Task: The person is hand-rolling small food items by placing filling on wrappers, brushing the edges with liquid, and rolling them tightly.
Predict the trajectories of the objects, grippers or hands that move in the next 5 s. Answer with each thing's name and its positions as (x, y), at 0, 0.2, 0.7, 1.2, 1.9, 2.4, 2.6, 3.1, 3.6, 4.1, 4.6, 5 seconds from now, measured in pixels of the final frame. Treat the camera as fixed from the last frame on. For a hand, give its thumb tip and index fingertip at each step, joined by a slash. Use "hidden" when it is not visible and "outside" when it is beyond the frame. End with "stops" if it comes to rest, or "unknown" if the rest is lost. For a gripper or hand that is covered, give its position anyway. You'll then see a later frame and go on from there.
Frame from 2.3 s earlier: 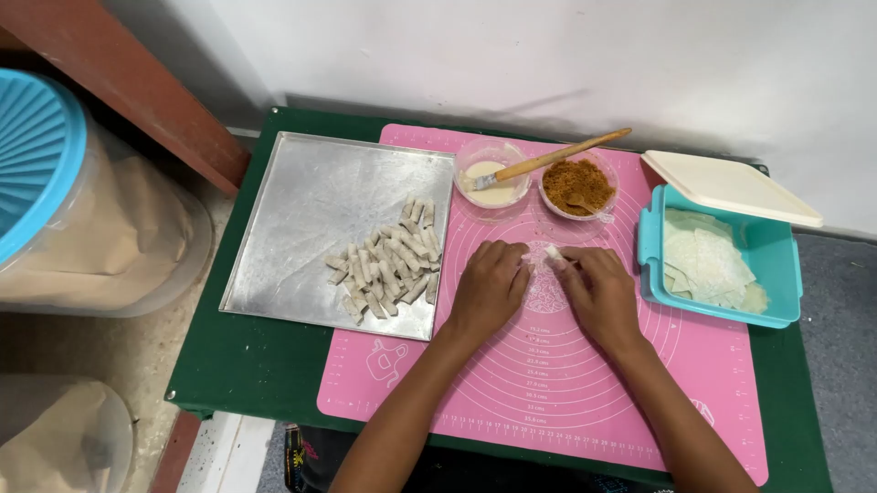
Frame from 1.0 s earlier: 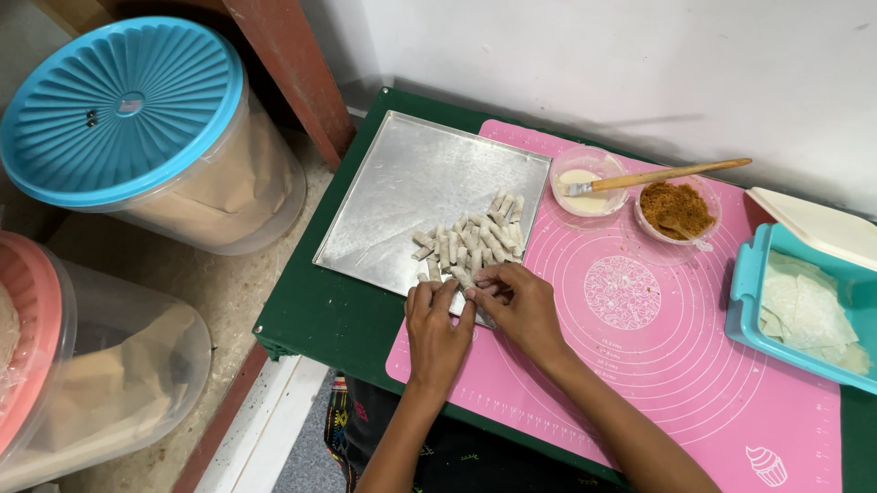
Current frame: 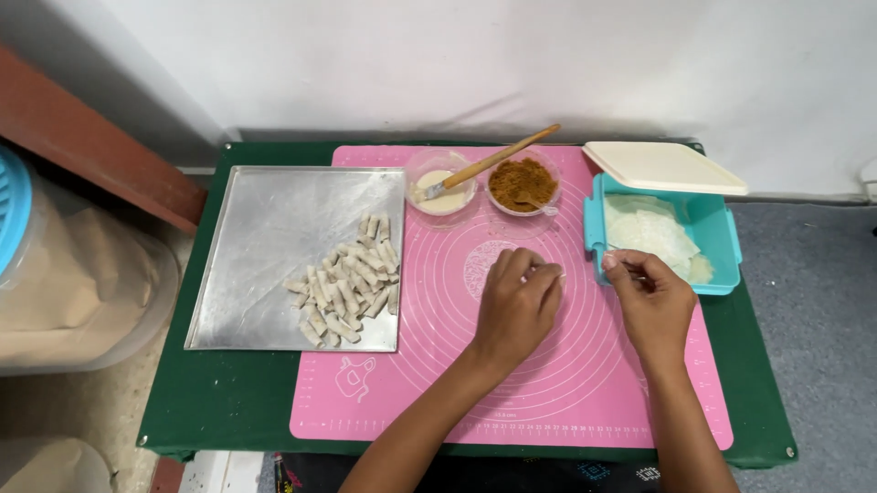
white pastry wrapper: hidden (635, 257) (659, 256) (655, 247) (512, 277) (497, 281) (495, 282) (497, 283) stops
left hand: (563, 278)/(560, 275) (614, 259)/(617, 249) (634, 259)/(631, 253) (635, 254)/(639, 243) (497, 280)/(495, 265) (483, 286)/(471, 281) (482, 290)/(467, 293) (482, 290)/(471, 275) (493, 251)/(488, 240) (507, 213)/(506, 218) stops
right hand: (609, 260)/(614, 257) (660, 257)/(668, 257) (661, 253)/(672, 249) (671, 254)/(670, 244) (513, 266)/(520, 238) (496, 280)/(504, 262) (500, 284)/(500, 274) (506, 278)/(510, 271) (544, 228)/(561, 218) (553, 204)/(560, 197) (553, 210)/(559, 204) (556, 217)/(559, 209)

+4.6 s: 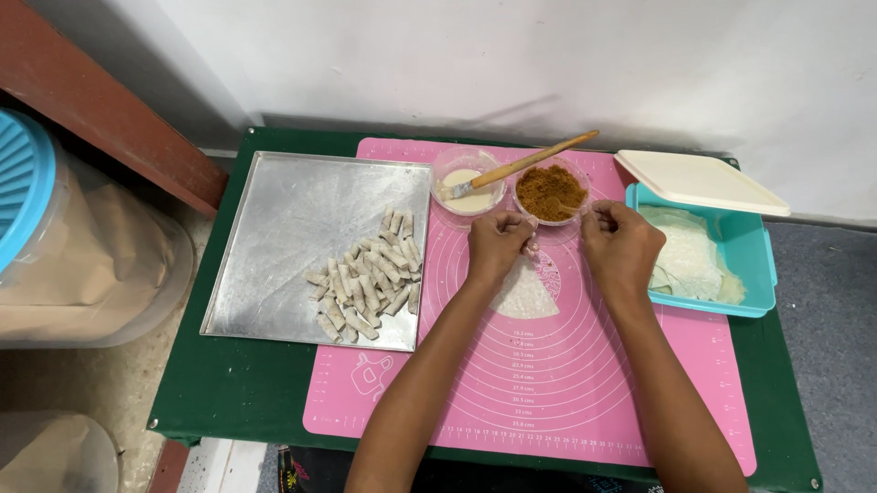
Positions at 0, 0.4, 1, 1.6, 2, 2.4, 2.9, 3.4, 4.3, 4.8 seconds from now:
small clear plastic spoon: (573, 208) (571, 210) (561, 209) (552, 276) (543, 290) (539, 291) (542, 293) (540, 292) (552, 291) (562, 279)
left hand: (533, 224)/(530, 223) (534, 224)/(533, 224) (532, 227)/(532, 226) (507, 278)/(508, 262) (512, 305)/(502, 286) stops
right hand: (586, 217)/(593, 211) (589, 224)/(592, 217) (592, 219)/(594, 210) (577, 280)/(583, 270) (568, 296)/(575, 287) (561, 298)/(567, 295) (564, 298)/(572, 297) (567, 299)/(573, 296) (576, 298)/(582, 297) (593, 288)/(596, 279)

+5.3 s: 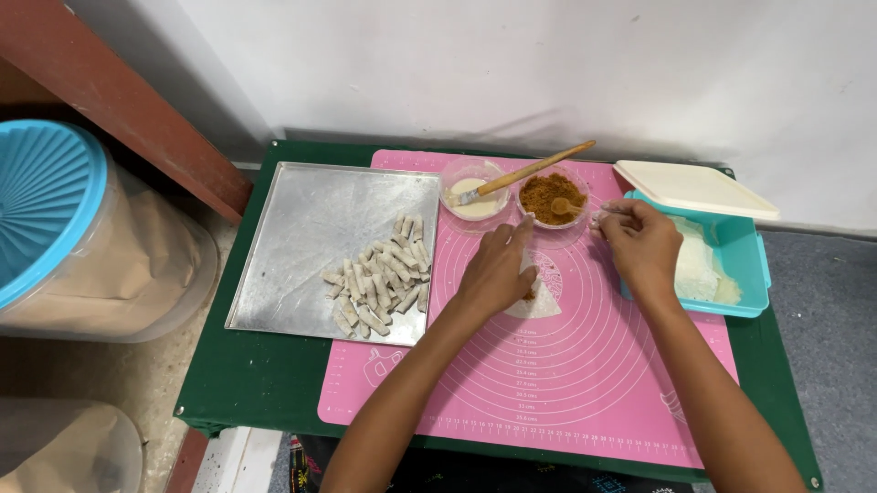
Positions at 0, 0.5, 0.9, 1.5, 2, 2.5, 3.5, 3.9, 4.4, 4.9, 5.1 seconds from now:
wooden-handled brush: (522, 173) (522, 173) (517, 172) (527, 196) (580, 208) (599, 216) (617, 260) (619, 256) (621, 237) (528, 177) (524, 181)
left hand: (533, 273)/(529, 220) (520, 238)/(519, 217) (457, 226)/(455, 207) (464, 229)/(461, 209) (463, 226)/(462, 211) (455, 220)/(451, 200) (509, 279)/(510, 259) (508, 281)/(501, 279) (498, 256)/(496, 243) (469, 244)/(458, 211) (469, 243)/(460, 212)
right hand: (606, 222)/(607, 208) (598, 186)/(612, 172) (534, 160)/(539, 163) (549, 194)/(547, 190) (615, 200)/(611, 203) (636, 214)/(626, 213) (649, 253)/(647, 253) (652, 252)/(646, 253) (664, 231)/(650, 238) (555, 162)/(552, 170) (544, 171)/(544, 177)

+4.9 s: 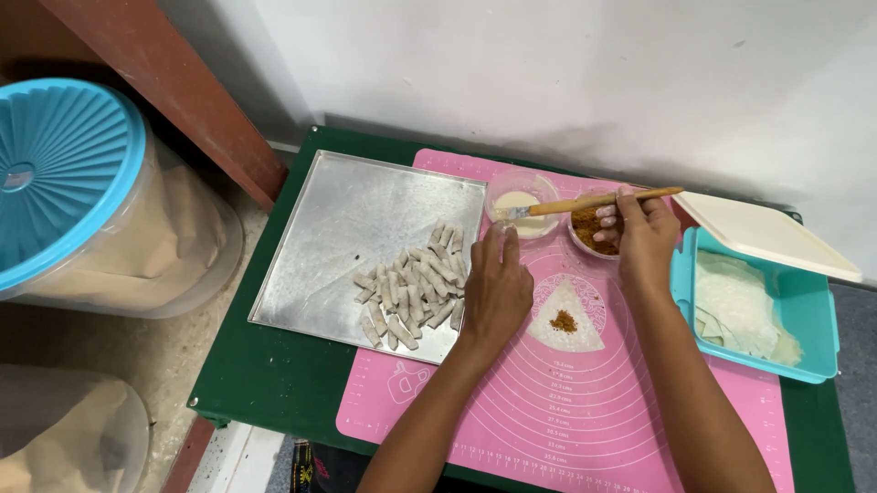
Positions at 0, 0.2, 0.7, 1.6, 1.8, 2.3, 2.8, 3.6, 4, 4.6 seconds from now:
left hand: (519, 267)/(512, 231) (519, 267)/(514, 232) (525, 262)/(528, 231) (552, 317)/(552, 310) (563, 339)/(562, 325) (561, 344)/(561, 324) (562, 344)/(561, 324) (558, 352)/(558, 324) (554, 353)/(557, 337) (558, 338)/(547, 339)
right hand: (625, 191)/(618, 199) (609, 198)/(606, 204) (585, 279)/(602, 273) (573, 342)/(576, 342) (577, 344)/(579, 347) (590, 341)/(614, 340) (586, 341)/(601, 331) (569, 345)/(568, 347) (587, 342)/(582, 332) (575, 343)/(577, 338)

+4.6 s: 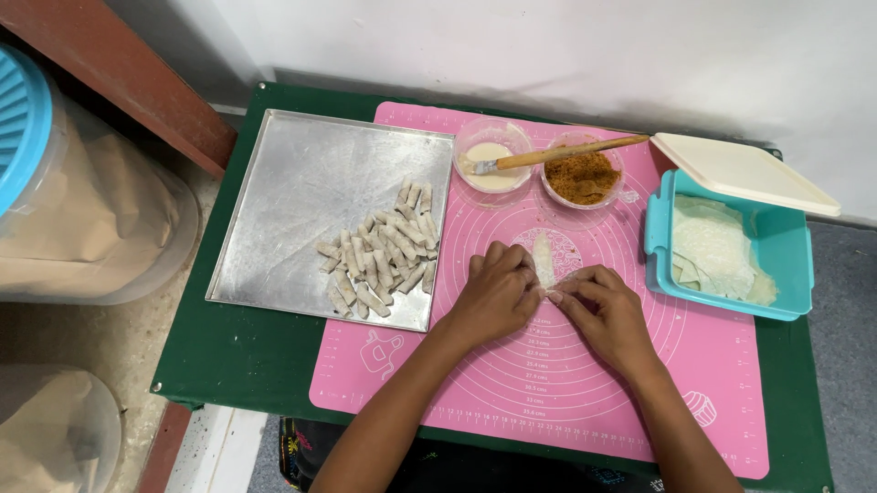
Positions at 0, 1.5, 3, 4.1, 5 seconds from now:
white pastry wrapper: (544, 270) (543, 266) (542, 261) (547, 260) (552, 253)
left hand: (536, 294)/(525, 296) (530, 284)/(529, 281) (533, 271)/(528, 274) (539, 267)/(537, 263) (536, 258)/(541, 252)
right hand: (553, 298)/(555, 293) (554, 283)/(565, 284) (556, 281)/(558, 268) (556, 270)/(553, 259) (556, 259)/(553, 247)

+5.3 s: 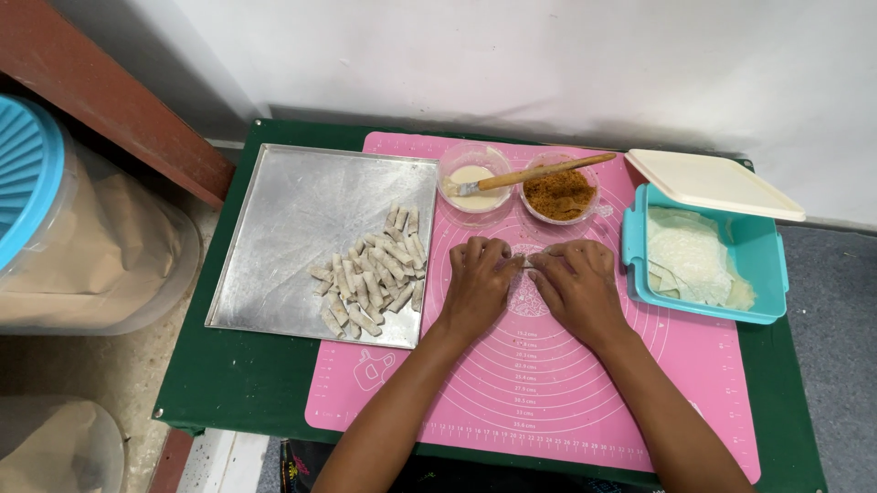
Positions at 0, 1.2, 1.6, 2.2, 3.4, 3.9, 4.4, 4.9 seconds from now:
white pastry wrapper: (526, 262) (499, 270) (370, 297) (367, 319) hidden hidden hidden hidden
white pastry wrapper: hidden hidden hidden hidden (676, 271) (682, 268) (676, 267) (649, 269)
left hand: (510, 272)/(519, 266) (492, 276)/(489, 273) (368, 316)/(361, 312) (370, 324)/(357, 321) (657, 263)/(654, 258) (658, 263)/(654, 256) (660, 266)/(654, 259) (652, 279)/(640, 201)
right hand: (533, 273)/(532, 258) (505, 276)/(502, 261) (381, 307)/(383, 289) (378, 319)/(379, 305) (678, 270)/(690, 258) (670, 273)/(688, 261) (687, 265)/(686, 263) (656, 263)/(656, 256)

